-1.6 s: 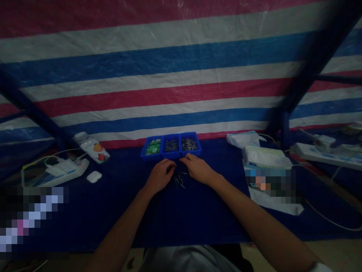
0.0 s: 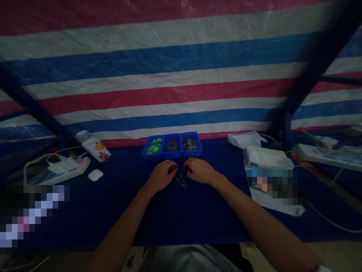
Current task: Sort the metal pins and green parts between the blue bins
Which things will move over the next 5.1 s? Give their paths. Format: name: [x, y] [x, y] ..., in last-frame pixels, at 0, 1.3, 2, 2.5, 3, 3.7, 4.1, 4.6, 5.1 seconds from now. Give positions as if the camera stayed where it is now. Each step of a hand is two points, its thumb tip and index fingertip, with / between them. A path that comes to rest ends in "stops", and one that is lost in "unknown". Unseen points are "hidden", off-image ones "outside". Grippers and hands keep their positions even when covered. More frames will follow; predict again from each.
single metal pin: [186, 172] [194, 146] hidden hidden hidden hidden hidden hidden hidden
left hand: [177, 168]/[179, 168] [177, 169]/[179, 168] [165, 162]/[171, 162] [166, 165]/[171, 163] [167, 165]/[172, 164] [171, 171]/[176, 172] [178, 173]/[179, 171] [178, 173]/[180, 174] [175, 172]/[177, 173]
right hand: [189, 170]/[183, 167] [194, 143]/[195, 151] [169, 189]/[172, 171] [174, 180]/[171, 177] [180, 174]/[175, 173] [183, 171]/[176, 170] [182, 162]/[178, 159] [188, 148]/[192, 157] [181, 163]/[180, 161]

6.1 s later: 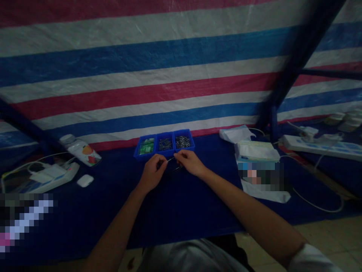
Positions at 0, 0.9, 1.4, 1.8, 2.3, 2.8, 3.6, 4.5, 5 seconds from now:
single metal pin: hidden hidden hidden [171, 159] [169, 161] [181, 154] hidden hidden hidden
left hand: [167, 160]/[167, 164] [171, 170]/[172, 171] [169, 167]/[170, 169] [167, 161]/[169, 159] [170, 163]/[170, 167] [171, 164]/[171, 167] [173, 167]/[174, 168] [177, 170]/[177, 166] [177, 166]/[178, 169]
right hand: [174, 154]/[177, 160] [177, 156]/[177, 158] [175, 168]/[175, 167] [174, 158]/[173, 160] [174, 163]/[166, 161] [183, 144]/[188, 153] [251, 178]/[258, 173] [260, 188]/[266, 178] [205, 200]/[201, 190]

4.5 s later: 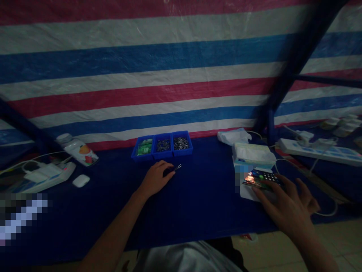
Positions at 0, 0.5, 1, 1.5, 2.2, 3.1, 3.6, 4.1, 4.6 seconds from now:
single metal pin: hidden hidden hidden hidden hidden [169, 157] [181, 147] [183, 147] hidden
left hand: [174, 172]/[175, 167] [175, 168]/[175, 170] [167, 171]/[167, 172] [166, 172]/[166, 172] [160, 172]/[160, 173] [160, 168]/[159, 169] [160, 168]/[159, 169] [161, 168]/[160, 169] [163, 170]/[162, 170]
right hand: [256, 190]/[262, 181] [201, 202]/[198, 193] [174, 168]/[171, 168] [174, 169]/[167, 169] [178, 166]/[176, 166] [172, 153]/[173, 156] [180, 144]/[183, 152] [183, 143]/[185, 150] [167, 167]/[164, 163]

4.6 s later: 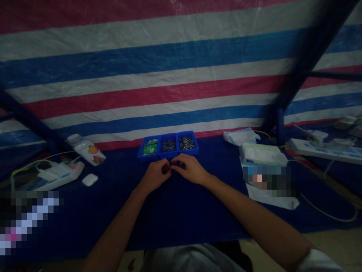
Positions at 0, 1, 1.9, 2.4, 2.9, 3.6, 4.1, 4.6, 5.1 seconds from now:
blue plastic bin: [187, 144] [187, 144] [187, 144] [187, 144] [187, 144] [187, 143] [188, 138] [163, 150] [149, 148]
bunch of shiny metal pins: [187, 144] [187, 144] [187, 144] [187, 144] [187, 144] [187, 143] [188, 138] [164, 153] [149, 149]
single metal pin: [171, 167] [171, 164] [187, 147] hidden hidden hidden hidden hidden hidden
left hand: [169, 170]/[169, 170] [174, 165]/[173, 171] [171, 163]/[171, 168] [171, 163]/[171, 167] [170, 163]/[173, 163] [170, 167]/[170, 152] [170, 160]/[166, 145] [157, 152]/[151, 143] [140, 150]/[138, 142]
right hand: [173, 167]/[171, 163] [175, 170]/[169, 164] [187, 144]/[190, 153] [186, 145]/[186, 147] [177, 163]/[177, 164] [194, 146]/[196, 150] [195, 143]/[201, 148] [179, 155]/[183, 162] [181, 150]/[187, 160]

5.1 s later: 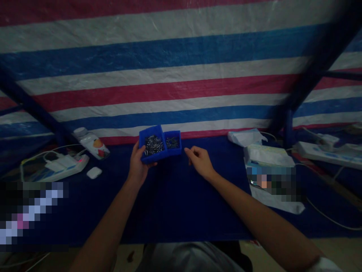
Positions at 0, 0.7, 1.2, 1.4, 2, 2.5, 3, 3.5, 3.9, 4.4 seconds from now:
blue plastic bin: [153, 144] [184, 155] [199, 148] [197, 149] [191, 151] [187, 149] [183, 150] [181, 151] stops
bunch of shiny metal pins: [153, 146] [184, 157] [196, 151] [194, 152] [186, 159] [180, 165] [178, 167] stops
left hand: [144, 146]/[142, 138] [173, 156]/[173, 146] [190, 172]/[178, 150] [191, 175]/[179, 152] [190, 174]/[180, 156] [188, 175]/[176, 160] [186, 175]/[175, 162] [185, 175]/[175, 162] [184, 175]/[175, 161] [184, 175]/[174, 159]
right hand: [185, 149]/[190, 159] [192, 143]/[190, 142] [203, 142]/[210, 140] [200, 144]/[208, 141] [190, 150]/[199, 143] [184, 154]/[192, 144] [180, 158]/[190, 145] [178, 160]/[188, 145] stops

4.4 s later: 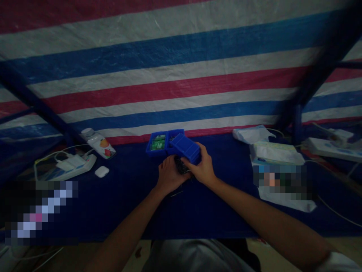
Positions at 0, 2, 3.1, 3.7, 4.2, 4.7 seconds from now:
blue plastic bin: [186, 149] [205, 139] [195, 139] stops
blue plastic bin: [174, 136] [174, 136] [177, 141] [178, 137] [200, 144] [221, 152]
bunch of shiny metal pins: [182, 166] [175, 167] [184, 173] stops
bunch of small dark pins: [174, 140] [174, 140] [177, 140] [178, 137] [203, 147] [218, 160]
left hand: [189, 173]/[179, 157] [213, 167]/[201, 161] [170, 151]/[171, 148] [172, 151]/[173, 149] [187, 160]/[190, 158] [180, 198]/[180, 165]
right hand: [182, 159]/[191, 142] [208, 134]/[210, 134] [200, 143]/[200, 136] [203, 139]/[203, 133] [211, 132]/[210, 127] [230, 144]/[242, 137]

